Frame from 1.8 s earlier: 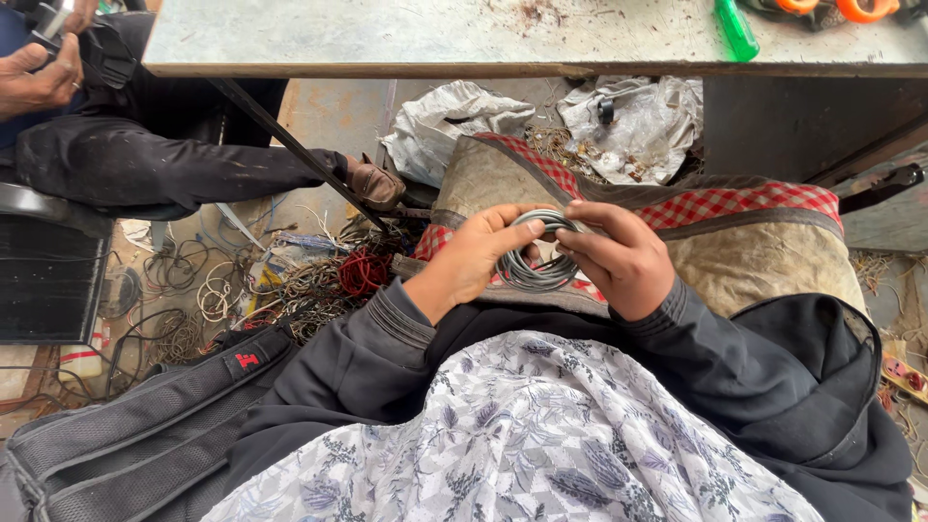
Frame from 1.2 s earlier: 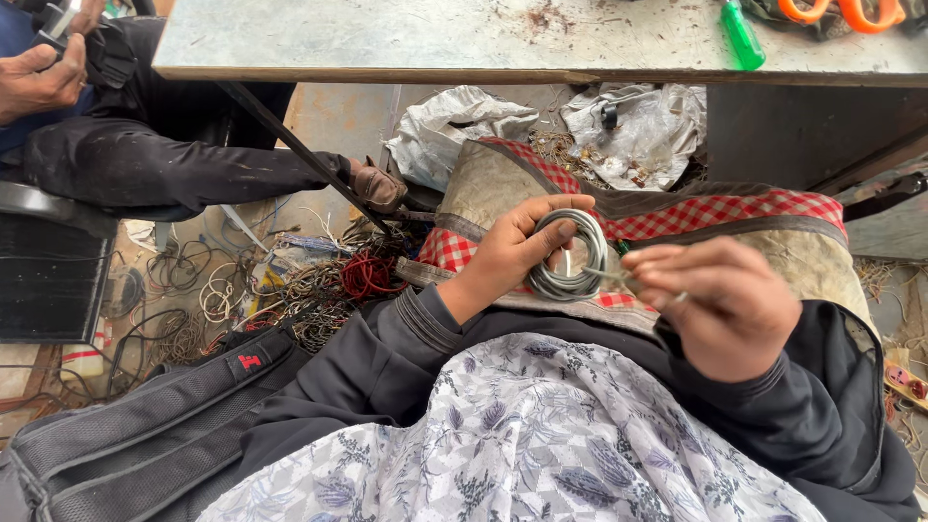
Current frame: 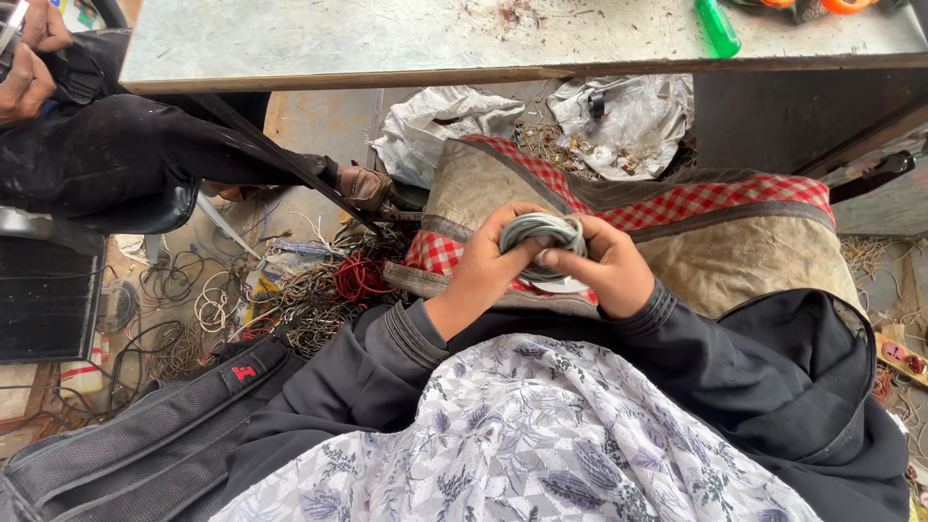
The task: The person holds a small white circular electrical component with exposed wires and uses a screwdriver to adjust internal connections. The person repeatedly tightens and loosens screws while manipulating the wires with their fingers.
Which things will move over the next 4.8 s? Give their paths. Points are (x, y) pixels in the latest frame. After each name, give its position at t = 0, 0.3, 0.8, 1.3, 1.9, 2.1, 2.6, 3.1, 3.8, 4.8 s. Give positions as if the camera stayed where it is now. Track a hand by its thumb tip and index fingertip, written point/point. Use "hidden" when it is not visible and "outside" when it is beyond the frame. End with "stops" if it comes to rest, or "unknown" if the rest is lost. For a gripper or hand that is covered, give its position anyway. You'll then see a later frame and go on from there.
coiled grey cable: (541, 244) (538, 254) (537, 278) (498, 223) (479, 303) stops
white round electrical component: (560, 284) (560, 284) (552, 270) (546, 259) (555, 220) (527, 238) (510, 240) (469, 238) (490, 239) (527, 243)
bright green screwdriver: (713, 25) (713, 25) (713, 25) (713, 25) (713, 25) (713, 25) (710, 4) (667, 123) (574, 294) (605, 292)
left hand: (543, 239)/(545, 219) (546, 243)/(554, 221) (547, 264)/(558, 230) (474, 192)/(489, 185) (492, 219)/(494, 191) (472, 185)/(542, 198) (481, 198)/(539, 209) (426, 205)/(485, 205) (440, 205)/(519, 191) (508, 216)/(555, 206)
right hand: (554, 259)/(548, 237) (562, 251)/(546, 241) (562, 262)/(541, 270) (561, 245)/(555, 221) (588, 227)/(586, 184) (564, 243)/(557, 199) (717, 45)/(724, 19) (688, 150)/(675, 127) (596, 295)/(569, 295) (618, 311)/(597, 280)

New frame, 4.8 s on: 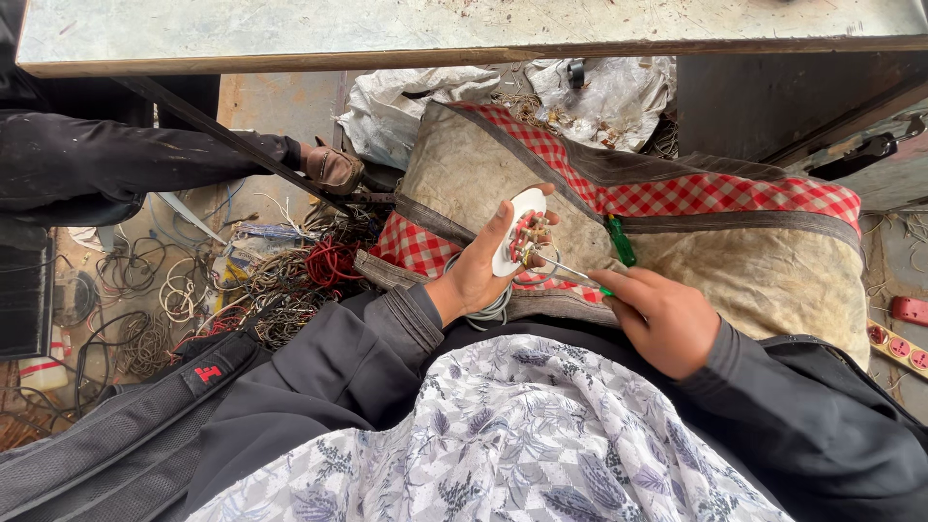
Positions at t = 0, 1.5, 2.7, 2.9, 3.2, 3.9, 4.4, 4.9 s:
white round electrical component: (521, 232) (511, 236) (519, 250) (514, 251) (509, 253) stops
bright green screwdriver: (603, 286) (600, 274) (530, 291) (526, 289) (518, 293) (512, 308) (520, 294) (517, 298)
left hand: (499, 202)/(547, 191) (489, 205)/(533, 193) (481, 204)/(547, 212) (476, 201)/(546, 213) (472, 201)/(543, 216) stops
right hand: (612, 302)/(591, 270) (602, 290)/(601, 264) (554, 287)/(540, 266) (547, 290)/(533, 268) (539, 292)/(528, 269) (542, 294)/(516, 271) (533, 297)/(521, 267) (533, 295)/(526, 273)

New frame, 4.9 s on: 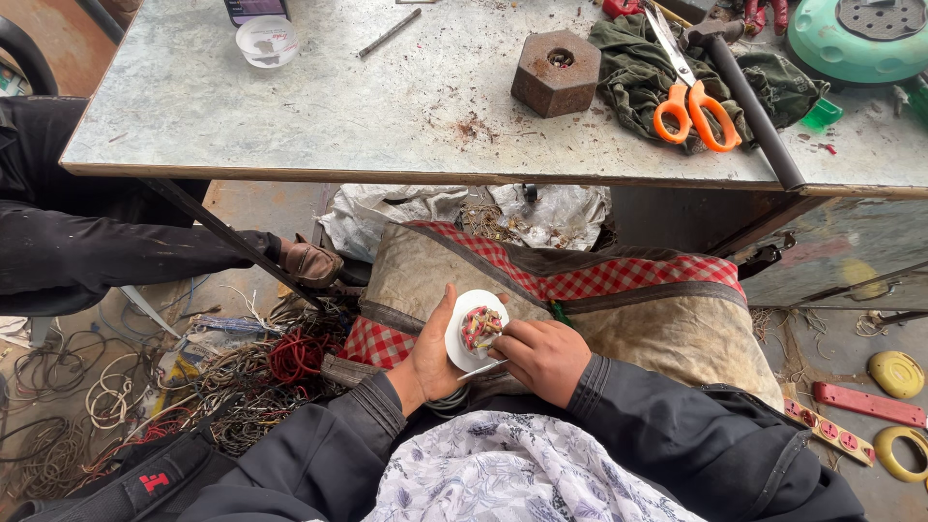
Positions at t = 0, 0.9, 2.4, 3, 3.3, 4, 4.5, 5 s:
white round electrical component: (477, 331) (473, 330) (456, 323) (478, 322) (481, 321) (473, 316) stops
bright green screwdriver: (490, 367) (486, 372) (551, 290) (559, 306) (559, 312) (603, 316) (649, 142) (602, 80)
dark green screwdriver: (557, 310) (557, 310) (557, 310) hidden hidden (593, 284) (691, 120) (620, 46)
left hand: (443, 282)/(506, 299) (439, 282)/(501, 298) (412, 283)/(478, 288) (442, 274)/(503, 286) (446, 275)/(505, 289) (440, 273)/(496, 285) stops
right hand: (501, 365)/(495, 345) (498, 362)/(493, 344) (553, 305)/(554, 299) (561, 314)/(560, 295) (569, 316)/(559, 302) (584, 298)/(581, 288) (654, 120)/(659, 113) (601, 56)/(601, 50)

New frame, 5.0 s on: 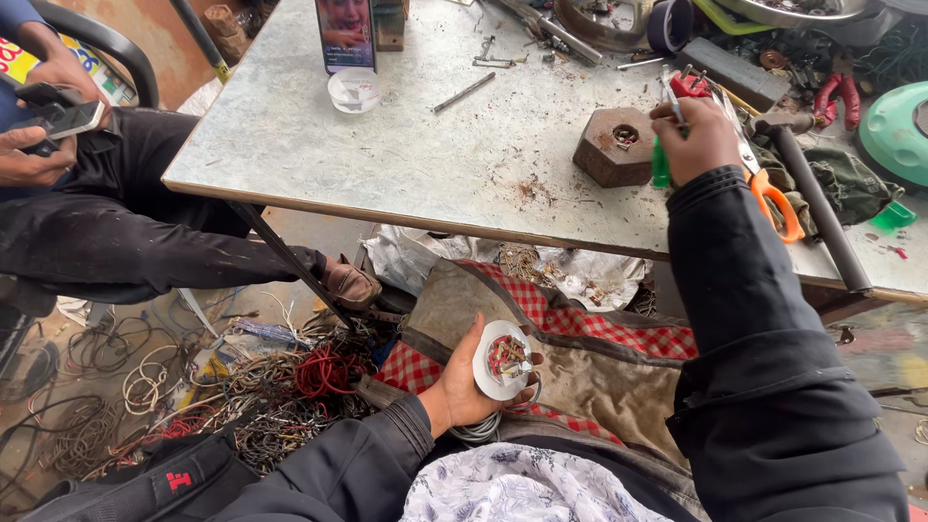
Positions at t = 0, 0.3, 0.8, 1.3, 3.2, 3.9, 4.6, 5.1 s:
white round electrical component: (503, 360) (497, 362) (485, 361) (478, 364) (475, 331) (460, 334) (475, 342) (486, 350)
bright green screwdriver: (661, 154) (652, 175) (652, 175) (652, 175) hidden hidden hidden hidden
dark green screwdriver: (682, 123) (698, 135) (562, 410) (663, 223) hidden (605, 487) (580, 402) (593, 362)
beige cloth with red checkered trim: (587, 365) (587, 365) (587, 365) (587, 365) (587, 365) (587, 365) (606, 362) (595, 363)
left hand: (473, 312)/(527, 332) (470, 315)/(525, 332) (448, 316)/(509, 327) (446, 319)/(503, 333) (438, 286)/(503, 300) (420, 291)/(485, 297) (442, 298)/(504, 309) (456, 311)/(515, 314)
right hand: (658, 125)/(658, 119) (674, 135)/(681, 120) (563, 425)/(553, 406) (647, 227)/(642, 210) (798, 487)/(759, 442) (612, 488)/(563, 440) (585, 385)/(568, 358) (582, 376)/(586, 353)

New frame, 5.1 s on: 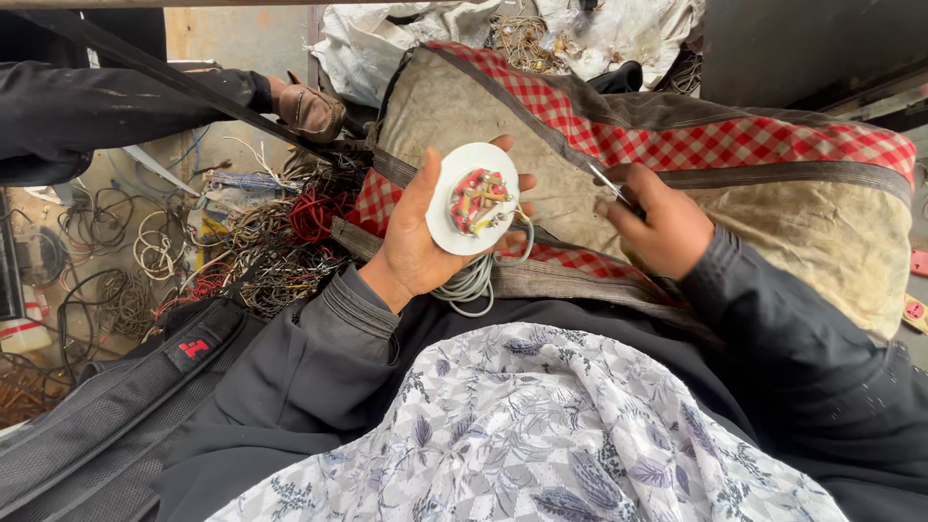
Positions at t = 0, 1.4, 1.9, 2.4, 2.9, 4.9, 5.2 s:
white round electrical component: (473, 199) (453, 197) (445, 192) (448, 192) (451, 200) (450, 227) (465, 224)
dark green screwdriver: (621, 194) hidden hidden hidden (640, 102) hidden (580, 114)
beige cloth with red checkered trim: (624, 196) (610, 199) (585, 212) (587, 209) (602, 195) (632, 195) (601, 187)
left hand: (419, 151)/(509, 145) (405, 156)/(469, 147) (398, 150)/(464, 146) (402, 151)/(468, 148) (407, 158)/(472, 153) (414, 179)/(469, 182) (431, 178)/(484, 186)
right hand: (606, 214)/(611, 184) (607, 143)/(605, 137) (583, 213)/(571, 205) (590, 194)/(572, 190) (646, 111)/(627, 100) (900, 117)/outside (549, 93)/(548, 58)

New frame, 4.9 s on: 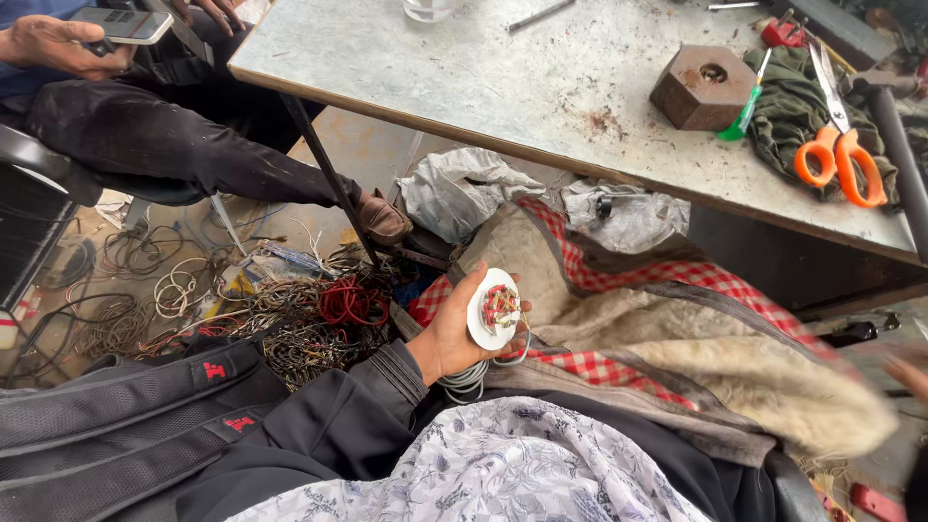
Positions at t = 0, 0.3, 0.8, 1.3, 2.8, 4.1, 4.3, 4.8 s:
white round electrical component: (494, 309) (507, 310) (509, 316) (517, 319) (557, 292) (550, 295) stops
dark green screwdriver: hidden (606, 252) (585, 219) (544, 225) (620, 351) (626, 348) (621, 352) (613, 353)
beige cloth with red checkered trim: (638, 326) (613, 313) (612, 327) (615, 317) (641, 324) stops
left hand: (479, 263)/(518, 277) (492, 266)/(529, 284) (493, 271)/(532, 287) (503, 272)/(540, 293) (540, 257)/(579, 257) (535, 258)/(574, 259) (532, 256)/(572, 259) (529, 258)/(566, 258)
right hand: (848, 318)/(869, 308) (585, 230)/(589, 205) (569, 227)/(566, 217) (536, 232)/(539, 215) (632, 365)/(606, 342) (633, 363)/(614, 340) (633, 359)/(611, 340) (625, 363)/(602, 344)

